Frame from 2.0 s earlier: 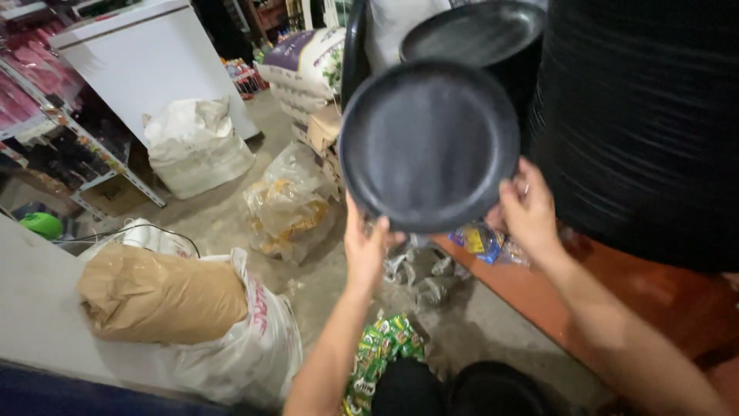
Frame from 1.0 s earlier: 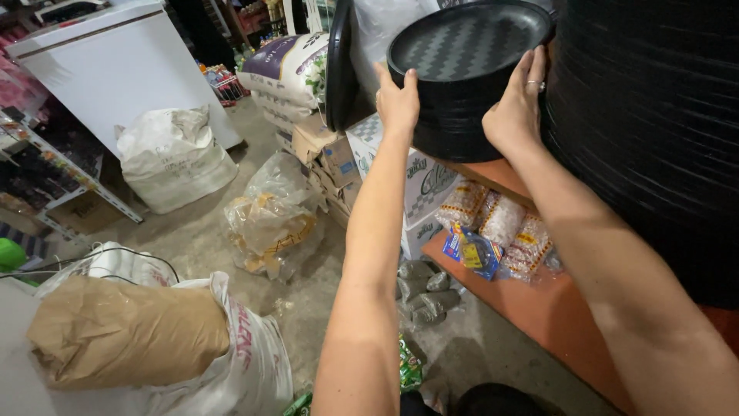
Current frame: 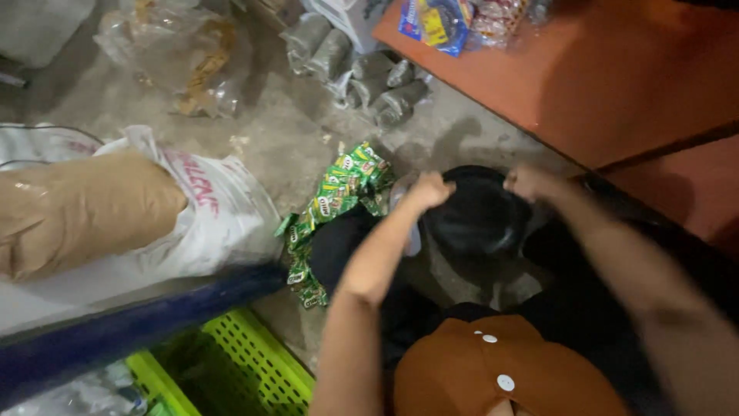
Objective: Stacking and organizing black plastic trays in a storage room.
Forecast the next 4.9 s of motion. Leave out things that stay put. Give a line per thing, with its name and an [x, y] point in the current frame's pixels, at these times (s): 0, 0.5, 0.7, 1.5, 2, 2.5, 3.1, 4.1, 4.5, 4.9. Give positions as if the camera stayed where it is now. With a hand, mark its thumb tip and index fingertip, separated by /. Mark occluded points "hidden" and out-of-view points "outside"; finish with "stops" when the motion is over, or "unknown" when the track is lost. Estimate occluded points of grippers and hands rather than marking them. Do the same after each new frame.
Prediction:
round black plastic tray: [477, 213] [475, 225] [477, 228] [421, 172] outside outside hidden hidden hidden hidden
round black plastic tray: hidden hidden hidden [487, 384] [487, 384] [487, 384] [487, 384] [486, 210] [489, 212] [435, 175]
left hand: [454, 184]/[438, 182] [451, 251]/[425, 241] [445, 246]/[426, 241] [368, 196]/[349, 173] outside outside outside [459, 233]/[433, 219] [449, 224]/[437, 217] [397, 190]/[382, 183]
right hand: [504, 185]/[512, 188] [500, 251]/[510, 243] [508, 253]/[516, 245] [496, 179]/[504, 140] outside outside outside [518, 233]/[530, 225] [532, 221]/[534, 221] [488, 184]/[502, 154]

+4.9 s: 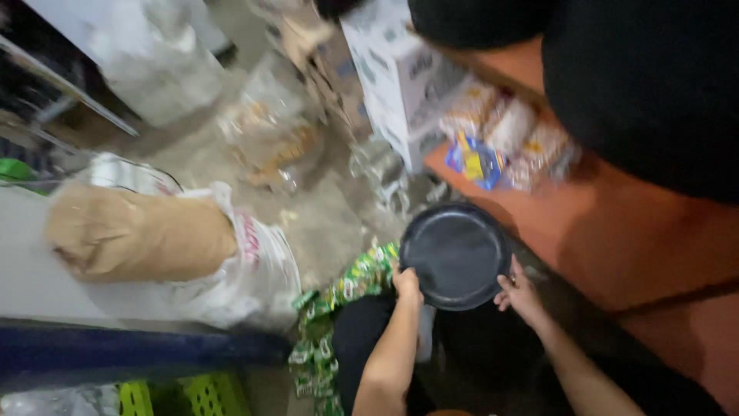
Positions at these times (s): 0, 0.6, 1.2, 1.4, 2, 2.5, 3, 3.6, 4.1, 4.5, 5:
round black plastic tray: [455, 257] outside outside outside outside stops
round black plastic tray: hidden [512, 273] [512, 273] [512, 273] [512, 273] [512, 273] [503, 306] [494, 288] [487, 246] [482, 156] outside
left hand: [415, 267]/[402, 258] [381, 65]/[323, 39] outside outside outside [481, 256]/[472, 221] [458, 341]/[441, 321] [441, 309]/[430, 300] [421, 234]/[392, 210] [388, 196]/[340, 164] outside
right hand: [500, 277]/[515, 254] [510, 12]/outside outside outside outside [533, 270]/[530, 249] [525, 367]/[537, 352] [537, 336]/[539, 334] [536, 242]/[545, 230] [543, 139]/[564, 128] outside

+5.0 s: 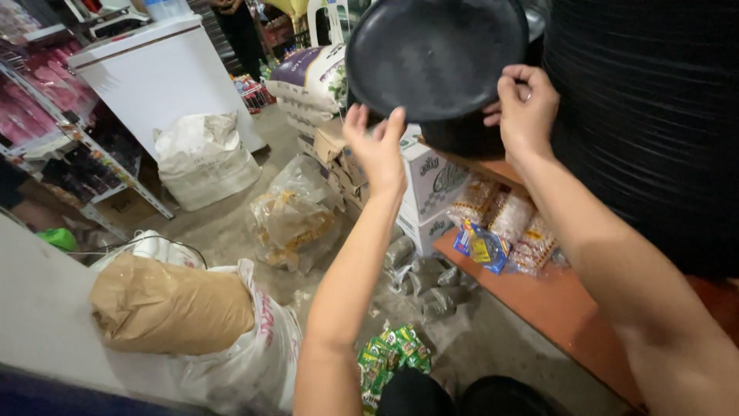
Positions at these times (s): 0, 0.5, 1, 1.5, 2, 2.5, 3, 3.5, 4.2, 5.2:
round black plastic tray: [438, 53] [463, 7] [471, 27] hidden hidden hidden hidden hidden hidden hidden
round black plastic tray: [506, 400] [506, 400] [506, 400] [506, 400] outside outside [440, 349] [402, 169] [470, 30] [467, 57]
left hand: [395, 113]/[356, 106] [416, 49]/[394, 35] [426, 59]/[403, 46] [483, 343]/[471, 320] outside outside [397, 362]/[390, 351] [373, 232]/[333, 211] [423, 57]/[402, 47] [444, 81]/[448, 65]
right hand: [503, 79]/[505, 72] [499, 51]/[517, 18] [495, 74]/[517, 34] [524, 386]/[517, 369] outside outside [504, 372]/[509, 342] [486, 196]/[501, 164] [499, 97]/[530, 37] [505, 126]/[505, 85]

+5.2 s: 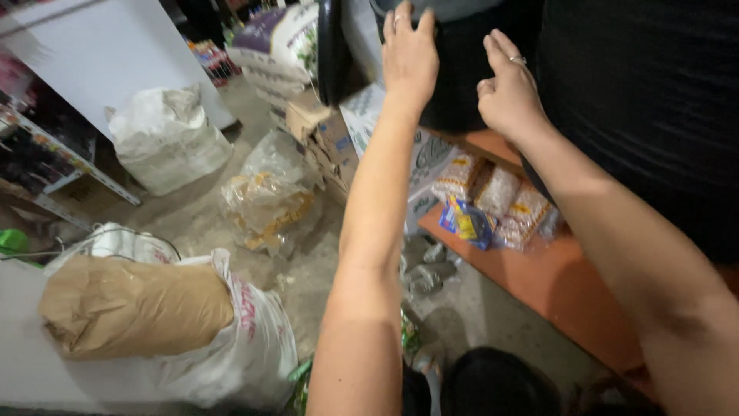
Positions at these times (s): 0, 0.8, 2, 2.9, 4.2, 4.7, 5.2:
round black plastic tray: [499, 386] [491, 415] [443, 319] outside hidden hidden hidden
left hand: [426, 32]/[430, 14] outside [414, 336]/[386, 323] outside [496, 415]/[479, 397] outside outside
right hand: [491, 81]/[491, 35] outside [509, 344]/[512, 318] [493, 7]/outside [541, 400]/[526, 381] outside outside

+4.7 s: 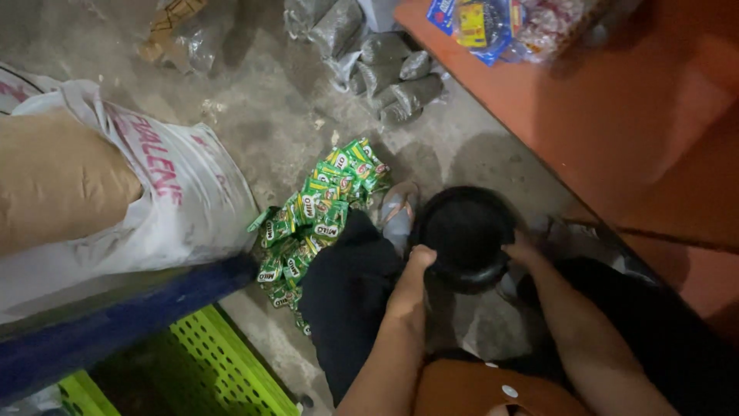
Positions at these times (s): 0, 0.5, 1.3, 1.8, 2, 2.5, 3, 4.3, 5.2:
round black plastic tray: [464, 235] [470, 228] [500, 37] hidden hidden hidden hidden hidden hidden
left hand: [441, 254]/[431, 257] [431, 244]/[422, 245] [395, 128]/[334, 73] unknown
right hand: [500, 245]/[507, 228] [511, 240]/[520, 232] [601, 129]/[644, 76] unknown

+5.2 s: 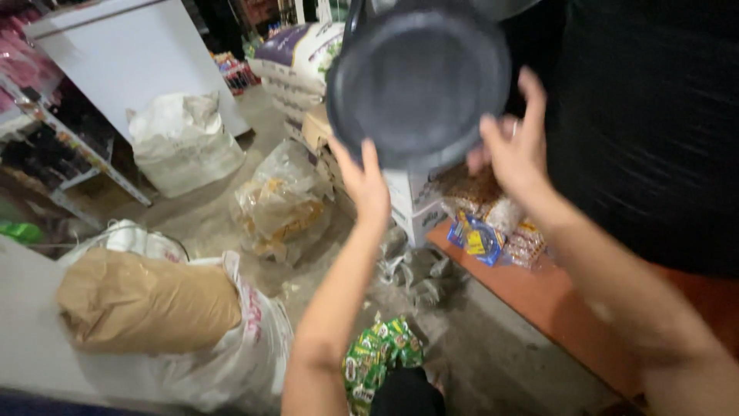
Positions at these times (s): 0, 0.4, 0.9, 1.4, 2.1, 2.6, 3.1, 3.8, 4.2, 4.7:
round black plastic tray: [418, 88] outside outside outside outside outside outside outside outside hidden
stack of black plastic trays: [475, 65] [475, 65] [475, 65] [475, 65] [475, 65] [490, 65] [487, 55] [510, 56] [499, 63] [499, 63]
left hand: [367, 144]/[330, 131] outside outside outside outside [413, 61]/[421, 60] [432, 70]/[421, 68] outside [438, 12]/[415, 13] [477, 365]/[471, 355]
right hand: [486, 123]/[518, 82] outside [505, 36]/outside [482, 14]/outside [479, 14]/[471, 10] [462, 145]/[464, 127] [475, 131]/[481, 117] [528, 231]/[522, 204] [536, 293]/[525, 267] outside

